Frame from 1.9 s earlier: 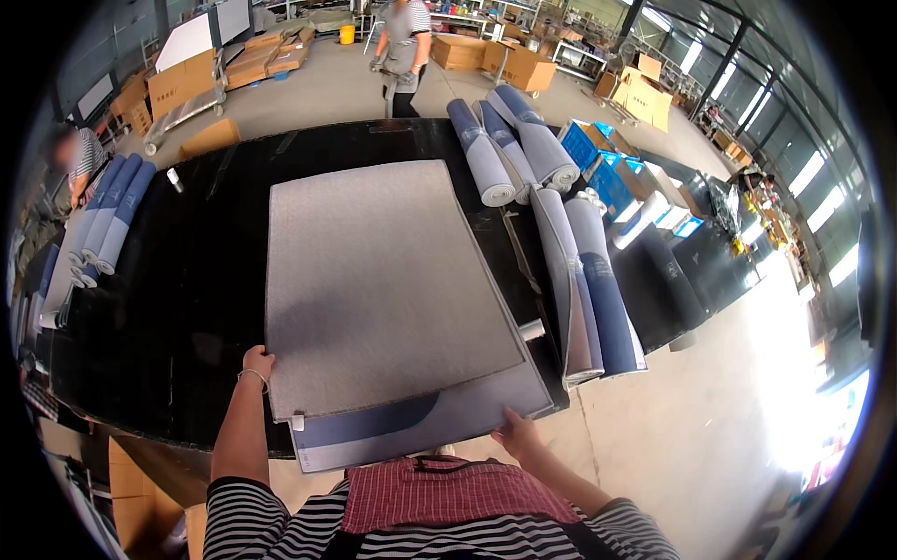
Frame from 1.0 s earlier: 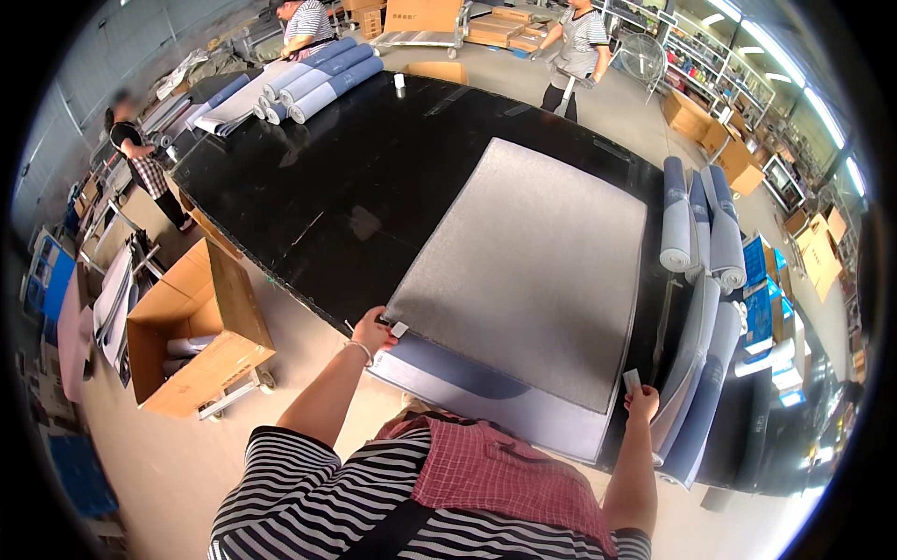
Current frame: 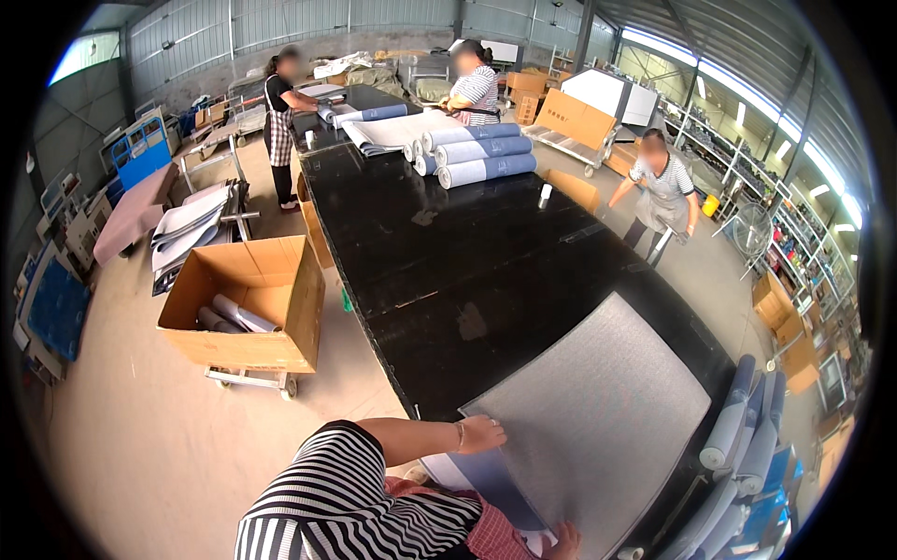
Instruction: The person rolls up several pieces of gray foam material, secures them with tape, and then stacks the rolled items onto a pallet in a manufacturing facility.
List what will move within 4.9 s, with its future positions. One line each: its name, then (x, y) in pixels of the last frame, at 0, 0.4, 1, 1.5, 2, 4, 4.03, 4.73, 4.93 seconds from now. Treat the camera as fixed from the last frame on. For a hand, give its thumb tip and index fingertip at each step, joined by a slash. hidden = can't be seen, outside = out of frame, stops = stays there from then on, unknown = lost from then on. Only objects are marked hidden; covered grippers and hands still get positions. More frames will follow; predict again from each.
long gray-backed mat with blue pattern: (582, 427) (595, 424) (596, 443) (594, 449) (601, 451) (591, 444) (589, 444) stops
left hand: (488, 444)/(495, 440) (507, 433)/(511, 432) (509, 503)/(538, 478) (492, 507)/(510, 493) (494, 499)/(491, 490) (527, 512)/(510, 499) (527, 513)/(510, 501) (504, 481)/(490, 469) (494, 474)/(480, 460)
right hand: (550, 532)/(562, 522) (581, 529)/(581, 529) (572, 525)/(576, 519) (517, 539)/(536, 525) (518, 530)/(527, 528) (562, 548)/(592, 538) (563, 548)/(593, 538) (560, 537)/(590, 529) (560, 537)/(590, 529)

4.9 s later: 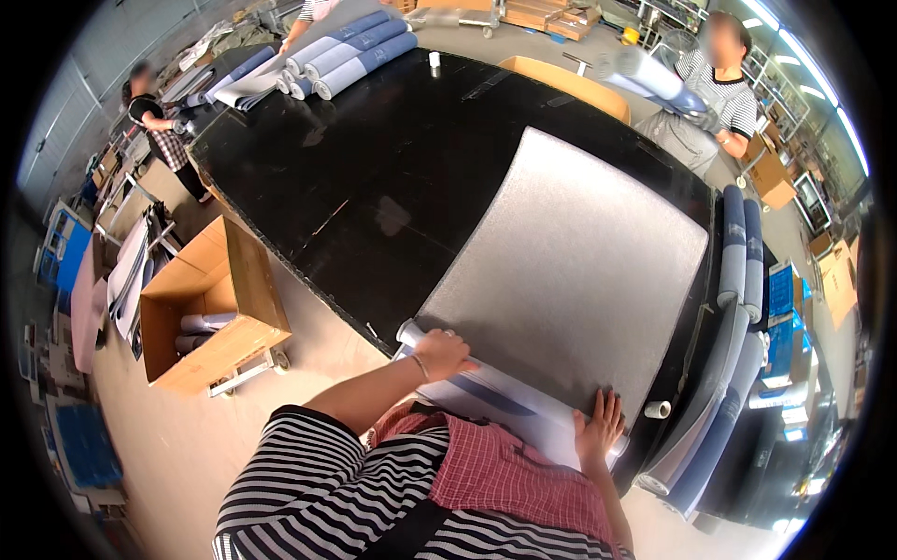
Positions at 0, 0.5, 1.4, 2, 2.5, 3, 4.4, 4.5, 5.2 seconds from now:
long gray-backed mat with blue pattern: (558, 297) (563, 295) (571, 309) (570, 306) (573, 305) (570, 316) (573, 285) (576, 284) (558, 337)
left hand: (475, 367)/(455, 357) (461, 349)/(447, 338) (444, 361)/(446, 343) (481, 310)/(477, 314) (458, 330)/(461, 316) (500, 294)/(496, 285) (556, 301)/(559, 270) (557, 298)/(560, 269) (494, 399)/(504, 374)
right hand: (574, 411)/(603, 393) (586, 406)/(603, 390) (562, 429)/(581, 419) (604, 381)/(607, 383) (579, 399)/(595, 391) (607, 341)/(611, 346) (579, 316)/(601, 292) (580, 317)/(602, 294) (522, 412)/(543, 394)

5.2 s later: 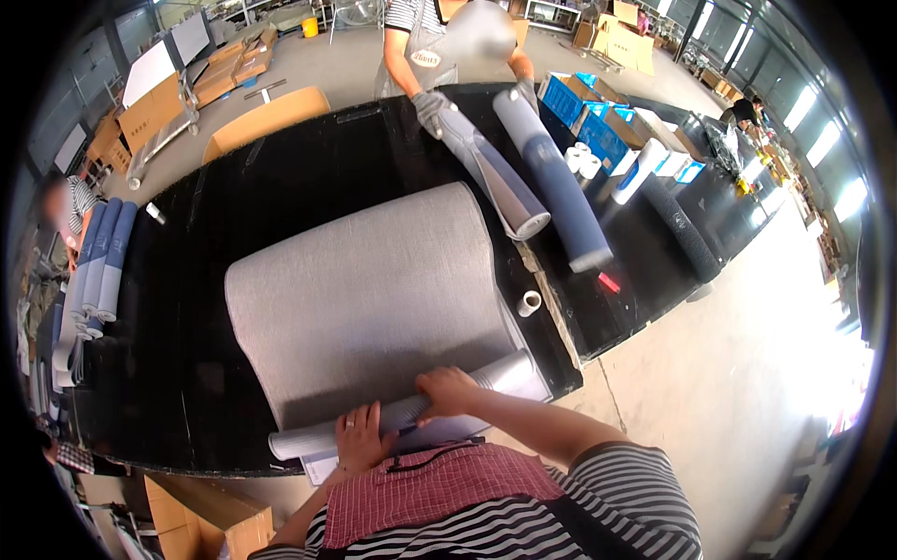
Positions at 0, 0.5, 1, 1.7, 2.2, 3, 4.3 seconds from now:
long gray-backed mat with blue pattern: (385, 343) (377, 338) (374, 318) (382, 357) (383, 343) (384, 352) (394, 373)
left hand: (393, 431)/(378, 409) (372, 367)/(360, 359) (351, 301)/(344, 316) (357, 385)/(351, 388) (270, 401)/(267, 399) (359, 398)/(346, 380) (380, 440)/(362, 402)
right hand: (421, 419)/(424, 388) (395, 340)/(407, 337) (398, 338)/(390, 299) (469, 358)/(484, 329) (487, 345)/(513, 326) (488, 344)/(506, 320) (419, 398)/(426, 376)

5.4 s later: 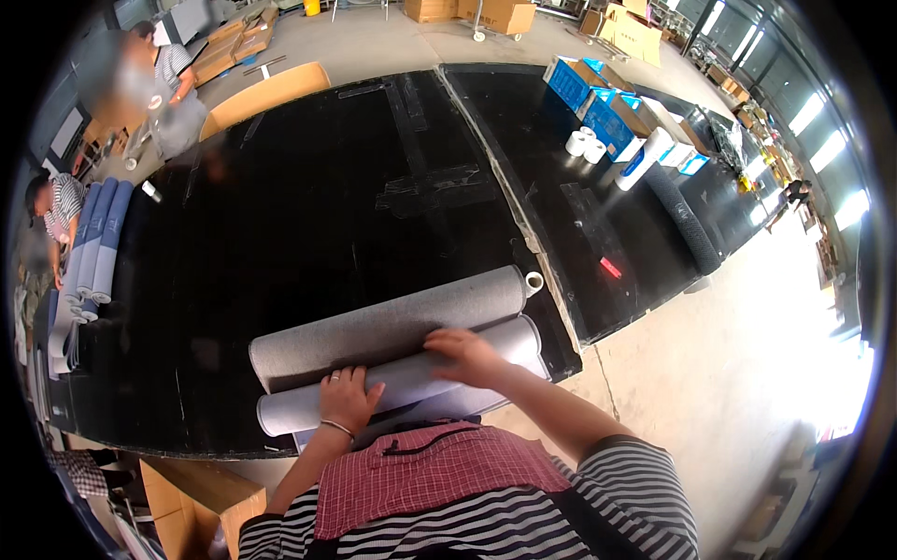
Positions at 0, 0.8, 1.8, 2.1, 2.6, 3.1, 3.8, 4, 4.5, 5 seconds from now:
long gray-backed mat with blue pattern: (399, 361) (377, 353) (349, 264) (364, 313) (360, 297) (355, 267) (379, 325) (385, 325) (387, 325) (364, 337)
left hand: (384, 386)/(364, 372) (276, 369)/(275, 365) (239, 365)/(243, 362) (280, 382)/(278, 373) (338, 315)/(332, 318) (355, 317)/(340, 278) (411, 336)/(417, 323) (463, 303)/(478, 288) (467, 310)/(483, 294) (379, 386)/(361, 356)
right hand: (446, 372)/(442, 335) (510, 300)/(520, 291) (499, 257)/(511, 259) (498, 302)/(510, 305) (419, 336)/(417, 312) (382, 254)/(395, 263) (481, 302)/(499, 286) (482, 301)/(496, 288) (476, 307)/(487, 297) (472, 297)/(490, 290)

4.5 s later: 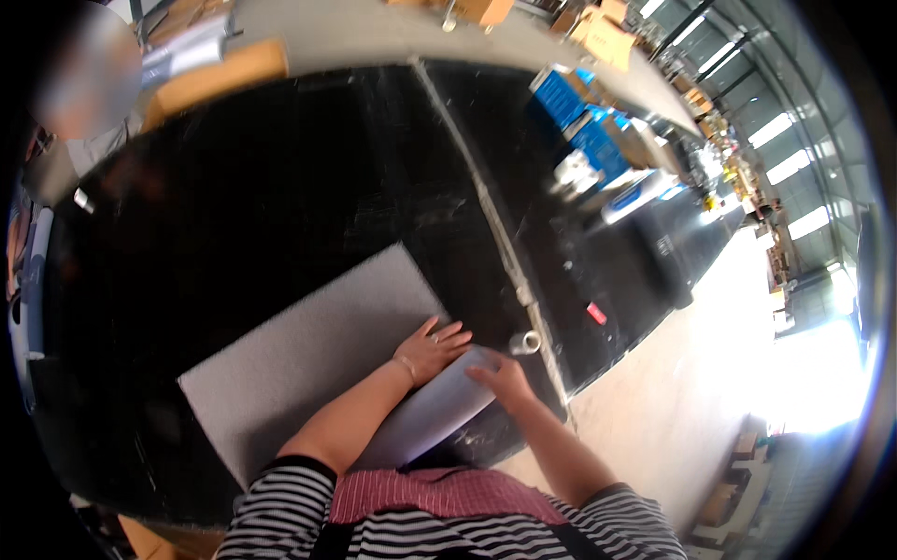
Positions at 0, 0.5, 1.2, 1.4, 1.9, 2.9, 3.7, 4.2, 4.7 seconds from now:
long gray-backed mat with blue pattern: (364, 385) (342, 407) (305, 357) (300, 343) (377, 445) (373, 446) (371, 446) (371, 429) (378, 428)
small roll of clear wrapping tape: (524, 343) (524, 343) (524, 343) (524, 343) (524, 343) (384, 412) (371, 428) (415, 461) (410, 480)
left hand: (452, 365)/(468, 346) (369, 463)/(345, 433) (318, 395)/(279, 347) (312, 386)/(274, 333) (388, 477)/(355, 438) (389, 478)/(355, 431) (359, 420)/(360, 425) (340, 416)/(339, 411) (358, 434)/(359, 433)
right hand: (468, 371)/(475, 353) (461, 356)/(476, 341) (319, 296)/(334, 303) (318, 289)/(331, 291) (473, 346)/(467, 332) (385, 401)/(379, 388) (373, 416)/(371, 401) (399, 454)/(399, 419) (401, 474)/(397, 443)

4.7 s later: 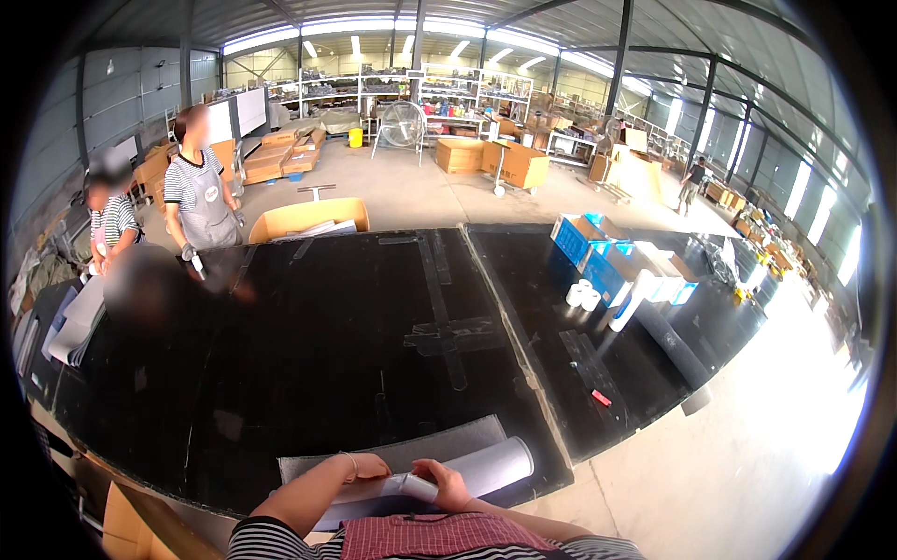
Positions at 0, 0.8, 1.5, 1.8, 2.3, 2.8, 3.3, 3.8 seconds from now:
long gray-backed mat with blue pattern: (406, 476) (398, 472) (394, 432) (385, 408) (371, 373) (392, 424) (368, 439) (359, 384)
small roll of clear wrapping tape: (419, 489) (396, 452) (375, 404) (369, 401) (359, 344) (407, 447) (386, 398) (389, 378)
left hand: (389, 475)/(390, 479) (389, 472)/(377, 462) (385, 468)/(363, 417) (373, 432)/(357, 394) (364, 403)/(348, 363) (388, 444)/(373, 417) (398, 462)/(379, 428) (369, 388)/(354, 358)
right hand: (414, 492)/(416, 463) (399, 453)/(394, 440) (377, 407)/(371, 397) (371, 406)/(363, 386) (364, 348)/(357, 336) (399, 457)/(393, 449) (389, 395)/(382, 392) (388, 378)/(381, 374)

